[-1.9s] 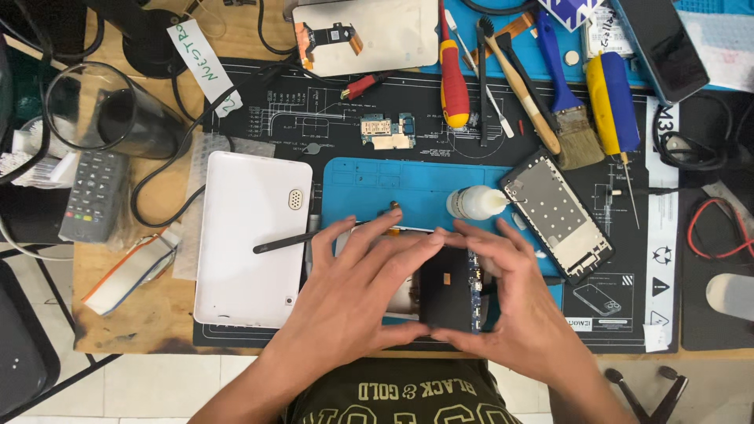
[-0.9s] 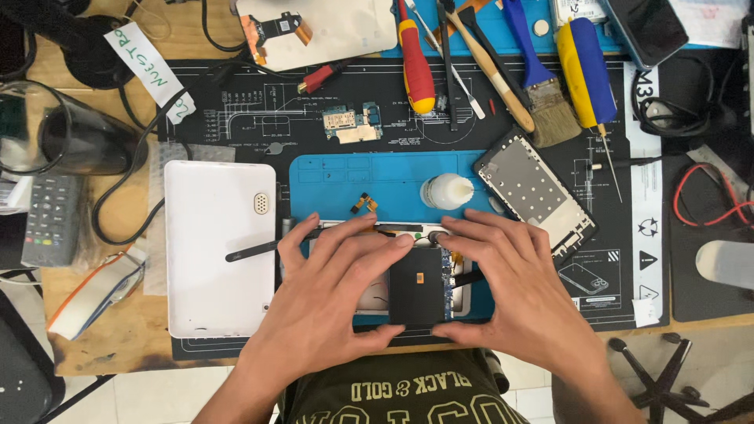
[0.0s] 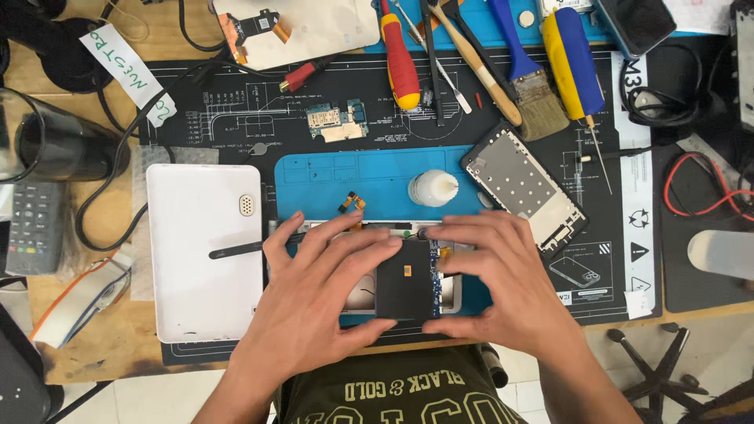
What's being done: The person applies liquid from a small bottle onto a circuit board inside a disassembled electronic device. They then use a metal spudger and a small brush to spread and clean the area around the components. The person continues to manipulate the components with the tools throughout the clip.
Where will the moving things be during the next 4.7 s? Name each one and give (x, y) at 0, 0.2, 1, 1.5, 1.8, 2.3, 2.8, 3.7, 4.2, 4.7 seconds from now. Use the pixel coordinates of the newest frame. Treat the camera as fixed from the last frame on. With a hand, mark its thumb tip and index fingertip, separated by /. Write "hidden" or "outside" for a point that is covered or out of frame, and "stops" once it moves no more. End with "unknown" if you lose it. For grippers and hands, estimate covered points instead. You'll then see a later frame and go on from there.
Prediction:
black battery and circuit board assembly: (408, 279) (406, 279) (406, 281) (401, 289) (387, 296) (377, 287) (375, 287) (369, 295) stops
small translucent squeeze bottle: (432, 188) (432, 188) (432, 188) (432, 188) (432, 188) (432, 188) (432, 188) (517, 227) (529, 236) (517, 233)
left hand: (395, 318)/(395, 244) (396, 315)/(393, 243) (397, 317)/(393, 244) (392, 322)/(390, 239) (383, 323)/(383, 240) (383, 330)/(378, 240) (398, 333)/(372, 236) (392, 337)/(372, 240) (389, 340)/(377, 244) (391, 346)/(374, 241)
right hand: (420, 331)/(439, 268) (417, 330)/(438, 277) (419, 334)/(456, 277) (410, 360)/(434, 280) (385, 367)/(402, 291) (413, 375)/(418, 271) (427, 224)/(445, 165) (575, 222)/(521, 190) (569, 260)/(523, 206) (541, 254)/(504, 214)

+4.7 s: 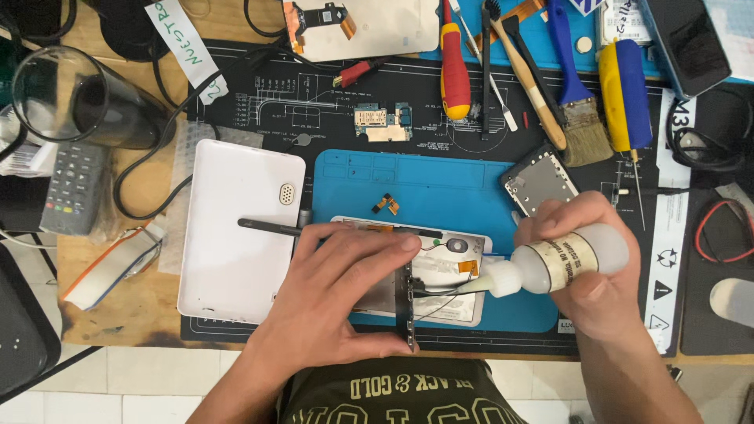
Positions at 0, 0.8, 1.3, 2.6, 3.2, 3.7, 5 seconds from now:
small translucent squeeze bottle: (563, 259) (555, 266) (552, 268) (556, 269) (558, 257) (474, 205) (476, 191)
left hand: (419, 353)/(414, 247) (414, 350)/(413, 246) (417, 350)/(414, 248) (416, 347)/(414, 247) (418, 348)/(413, 247) (421, 338)/(408, 243) (418, 332)/(411, 248)
right hand: (591, 285)/(547, 237) (568, 295)/(546, 244) (562, 294)/(542, 247) (564, 292)/(546, 245) (583, 283)/(551, 231) (460, 225)/(465, 186) (470, 301)/(482, 277)

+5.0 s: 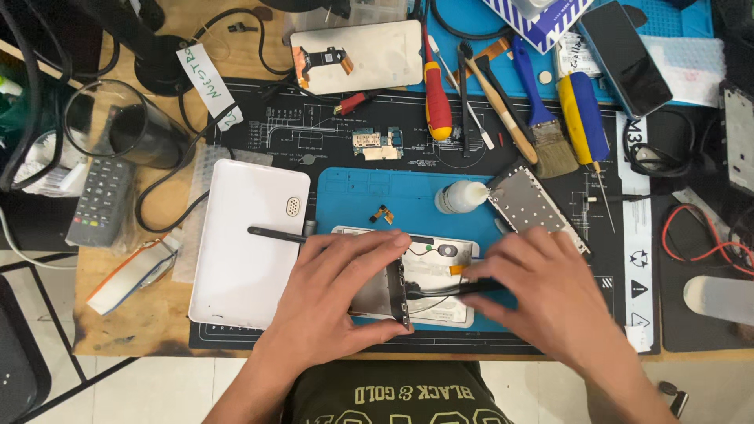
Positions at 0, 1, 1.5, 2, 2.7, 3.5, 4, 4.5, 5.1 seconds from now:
metal spudger with black handle: (481, 286) (473, 281) (476, 282) (473, 278) (497, 259) (476, 276) (481, 281) (477, 269) (467, 295)
right hand: (462, 300)/(471, 277) (482, 295)/(475, 277) (482, 295)/(478, 277) (475, 289)/(473, 270) (498, 272)/(501, 254) (480, 286)/(477, 268) (483, 291)/(483, 275) (480, 279)/(477, 261) (464, 305)/(465, 288)

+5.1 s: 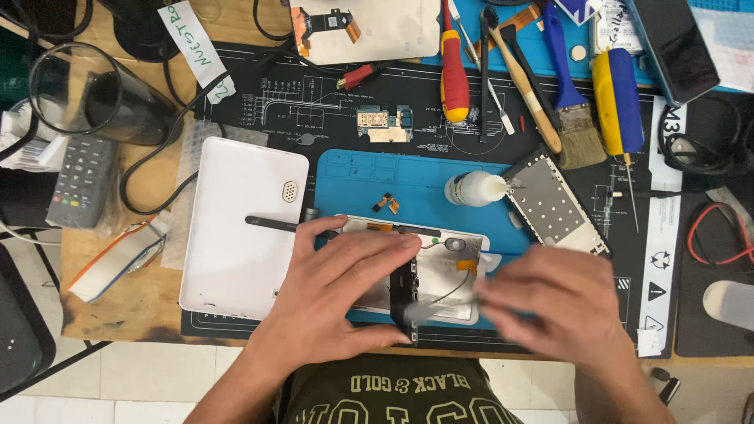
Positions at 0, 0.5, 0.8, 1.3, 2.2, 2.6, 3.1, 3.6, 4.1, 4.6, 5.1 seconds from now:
metal spudger with black handle: (478, 302) (480, 324) (479, 321) (489, 290) (472, 288) (476, 290) (476, 285) (477, 294) (479, 303) (493, 277) (490, 282)
left hand: (411, 339)/(414, 246) (413, 333)/(411, 240) (412, 336)/(410, 241) (414, 341)/(411, 244) (418, 349)/(410, 240) stops
right hand: (473, 308)/(475, 290) (487, 331)/(478, 308) (479, 321)/(475, 304) (492, 297)/(492, 279) (467, 298)/(466, 281) (472, 302)/(472, 284) (477, 295)/(476, 276) (476, 306)/(474, 282) (478, 313)/(477, 292) (495, 287)/(491, 266) (492, 294)/(489, 273)

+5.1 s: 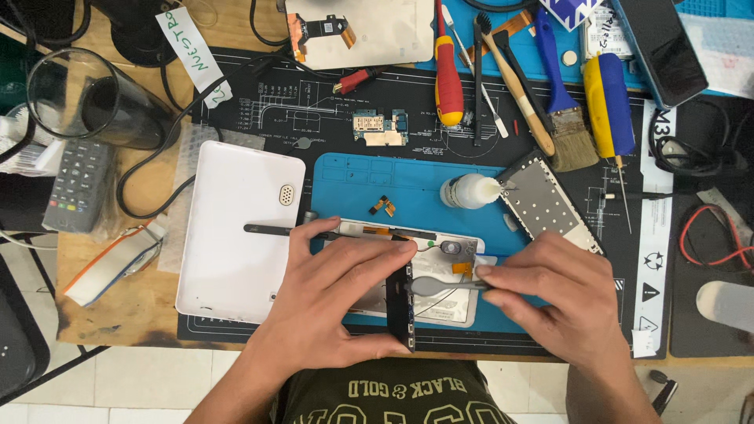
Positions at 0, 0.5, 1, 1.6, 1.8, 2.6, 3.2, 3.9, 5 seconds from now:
metal spudger with black handle: (485, 284) (492, 283) (488, 284) (497, 291) (483, 283) (481, 296) (479, 295) (483, 299) (493, 283)
left hand: (413, 352)/(409, 249) (413, 352)/(409, 249) (415, 351)/(411, 249) (416, 350)/(409, 248) (415, 348)/(409, 247) (412, 339)/(413, 251) (415, 342)/(395, 234) (414, 341)/(394, 237) (414, 340)/(406, 251)
right hand: (487, 295)/(485, 275) (495, 291)/(494, 273) (491, 292)/(491, 273) (501, 300)/(504, 281) (478, 294)/(480, 271) (484, 306)/(478, 284) (478, 302)/(476, 278) (483, 304)/(480, 286) (498, 291)/(495, 269)

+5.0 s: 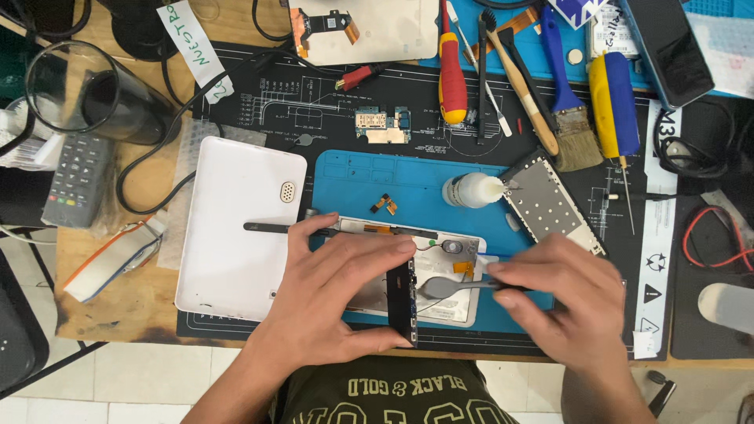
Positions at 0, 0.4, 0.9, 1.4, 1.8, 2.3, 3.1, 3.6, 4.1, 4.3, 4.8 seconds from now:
metal spudger with black handle: (495, 284) (477, 286) (470, 283) (471, 285) (472, 281) (490, 274) (477, 283) (475, 281) (475, 285) (483, 280) (488, 273)
right hand: (499, 291)/(497, 270) (476, 294)/(476, 276) (467, 292)/(468, 272) (470, 295)/(469, 275) (473, 290)/(474, 270) (489, 284)/(491, 265) (473, 292)/(474, 271) (468, 288)/(473, 269) (471, 294)/(475, 274) (486, 289)/(482, 269) (484, 279)/(487, 265)

